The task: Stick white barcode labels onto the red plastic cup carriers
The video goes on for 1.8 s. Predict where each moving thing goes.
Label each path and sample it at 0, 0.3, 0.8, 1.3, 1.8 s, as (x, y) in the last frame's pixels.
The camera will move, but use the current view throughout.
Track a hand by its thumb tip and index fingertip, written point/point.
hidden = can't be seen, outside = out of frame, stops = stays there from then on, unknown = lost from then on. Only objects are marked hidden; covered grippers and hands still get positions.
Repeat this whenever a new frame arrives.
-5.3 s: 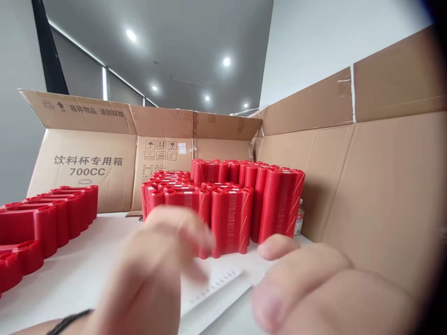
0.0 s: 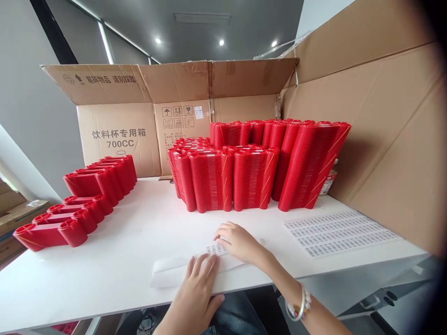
white barcode label: hidden hidden (208, 244) (194, 221) (204, 214)
left hand: (220, 291)/(221, 260) (219, 305)/(220, 260) (220, 309)/(220, 261) stops
right hand: (218, 239)/(215, 244) (207, 242)/(208, 246) (211, 234)/(208, 234) (216, 244)/(195, 222) (220, 237)/(204, 213)

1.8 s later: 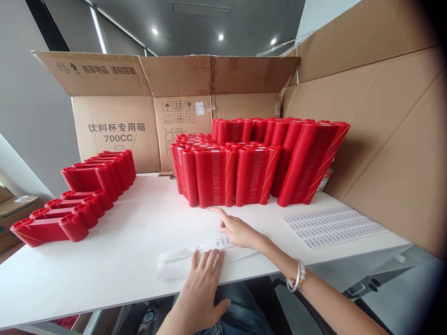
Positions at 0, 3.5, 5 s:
stack of red plastic cup carriers: (49, 231) hidden (160, 227)
white barcode label: (208, 208) (252, 226) (248, 228)
right hand: (225, 230)/(208, 208) (268, 220)/(272, 196) (262, 224)/(265, 201)

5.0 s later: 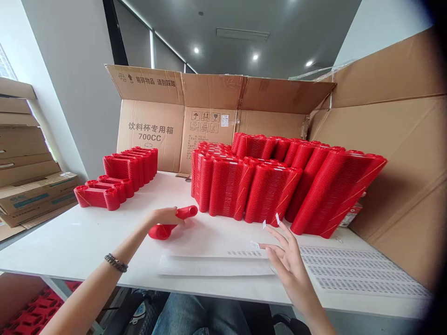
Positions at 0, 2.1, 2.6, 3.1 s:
stack of red plastic cup carriers: (171, 222) hidden hidden (173, 236)
white barcode label: (255, 245) (168, 262) (193, 237) hidden
white barcode label: (265, 224) (165, 294) (187, 254) hidden
right hand: (271, 243)/(278, 221) (181, 244)/(173, 258) (200, 236)/(196, 238) (206, 237)/(205, 245)

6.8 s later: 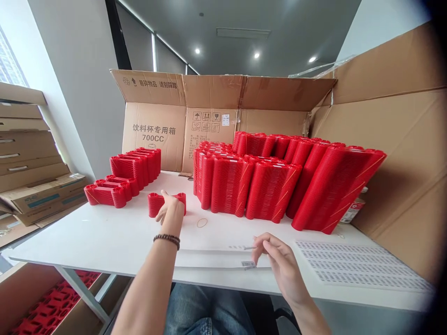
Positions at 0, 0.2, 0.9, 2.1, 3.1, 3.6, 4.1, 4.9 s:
white barcode label: hidden hidden (254, 237) hidden (221, 235) hidden hidden (240, 243)
white barcode label: (248, 264) (248, 263) (257, 233) (231, 218) (229, 213) (219, 225) (237, 224) (264, 223)
white barcode label: hidden hidden (267, 214) (257, 218) (246, 205) (242, 206) (232, 222) (280, 227)
left hand: (172, 185)/(169, 190) (137, 185)/(127, 186) (174, 183)/(172, 187) (208, 241)/(206, 245) (221, 245)/(220, 241) (215, 236)/(212, 222) (214, 245)/(210, 223) unknown
right hand: (263, 237)/(256, 250) (262, 236)/(254, 249) (291, 238)/(272, 218) (242, 250)/(256, 222) (228, 232)/(248, 211) (225, 243)/(245, 211) (215, 263)/(233, 229) (255, 274)/(282, 234)

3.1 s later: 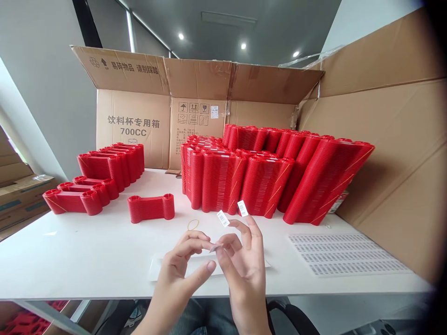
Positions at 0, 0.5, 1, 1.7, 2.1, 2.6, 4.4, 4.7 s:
white barcode label: (215, 247) hidden hidden (238, 255) (233, 260) (230, 259) (233, 259) (230, 249)
white barcode label: (223, 219) (212, 236) (233, 233) (264, 229) (250, 230) (241, 231) (243, 230) (243, 227)
white barcode label: (242, 208) (239, 211) (227, 233) (283, 233) (270, 235) (262, 230) (263, 228) (260, 226)
left hand: (215, 259)/(214, 252) (207, 250)/(204, 231) (207, 261)/(201, 233) unknown
right hand: (223, 243)/(245, 215) (220, 259)/(241, 217) (209, 287)/(229, 242) (256, 292)/(287, 243) (251, 298)/(272, 242) (257, 288)/(267, 237) (257, 285)/(266, 235) (253, 274)/(263, 232)

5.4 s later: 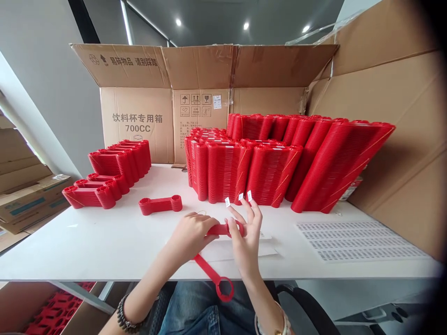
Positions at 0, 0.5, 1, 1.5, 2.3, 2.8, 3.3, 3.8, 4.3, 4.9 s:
small stack of red plastic cup carriers: (220, 229) (249, 230) (253, 232) (249, 240) (228, 255) (219, 256) (231, 258) (236, 285) (235, 257) (220, 234)
single red plastic cup carrier: (210, 271) (209, 284) (218, 257) (223, 261) (222, 244) hidden hidden hidden hidden hidden
white barcode label: (228, 202) (267, 211) (274, 213) (266, 221) (234, 217) (220, 217) (237, 204) (306, 196) (247, 203) (224, 228)
white barcode label: (241, 196) (279, 211) (284, 212) (275, 223) (241, 207) (227, 205) (243, 199) (338, 202) (270, 188) (232, 202)
white barcode label: (249, 195) (291, 212) (299, 218) (287, 224) (250, 203) (232, 203) (247, 202) (339, 227) (281, 194) (225, 185)
left hand: (216, 229)/(217, 227) (207, 298)/(210, 269) (203, 253)/(222, 245) (211, 262)/(211, 269) (201, 225)/(221, 255) (218, 271)/(223, 263) (231, 278)/(228, 264) (232, 312)/(229, 303) (232, 283)/(230, 264) (226, 241)/(222, 243)
right hand: (231, 215)/(248, 196) (273, 221)/(292, 212) (284, 226)/(298, 218) (277, 231)/(290, 225) (248, 224)/(253, 206) (230, 226)/(234, 206) (252, 230)/(256, 209) (288, 264)/(344, 241) (265, 215)/(280, 201) (230, 221)/(228, 188)

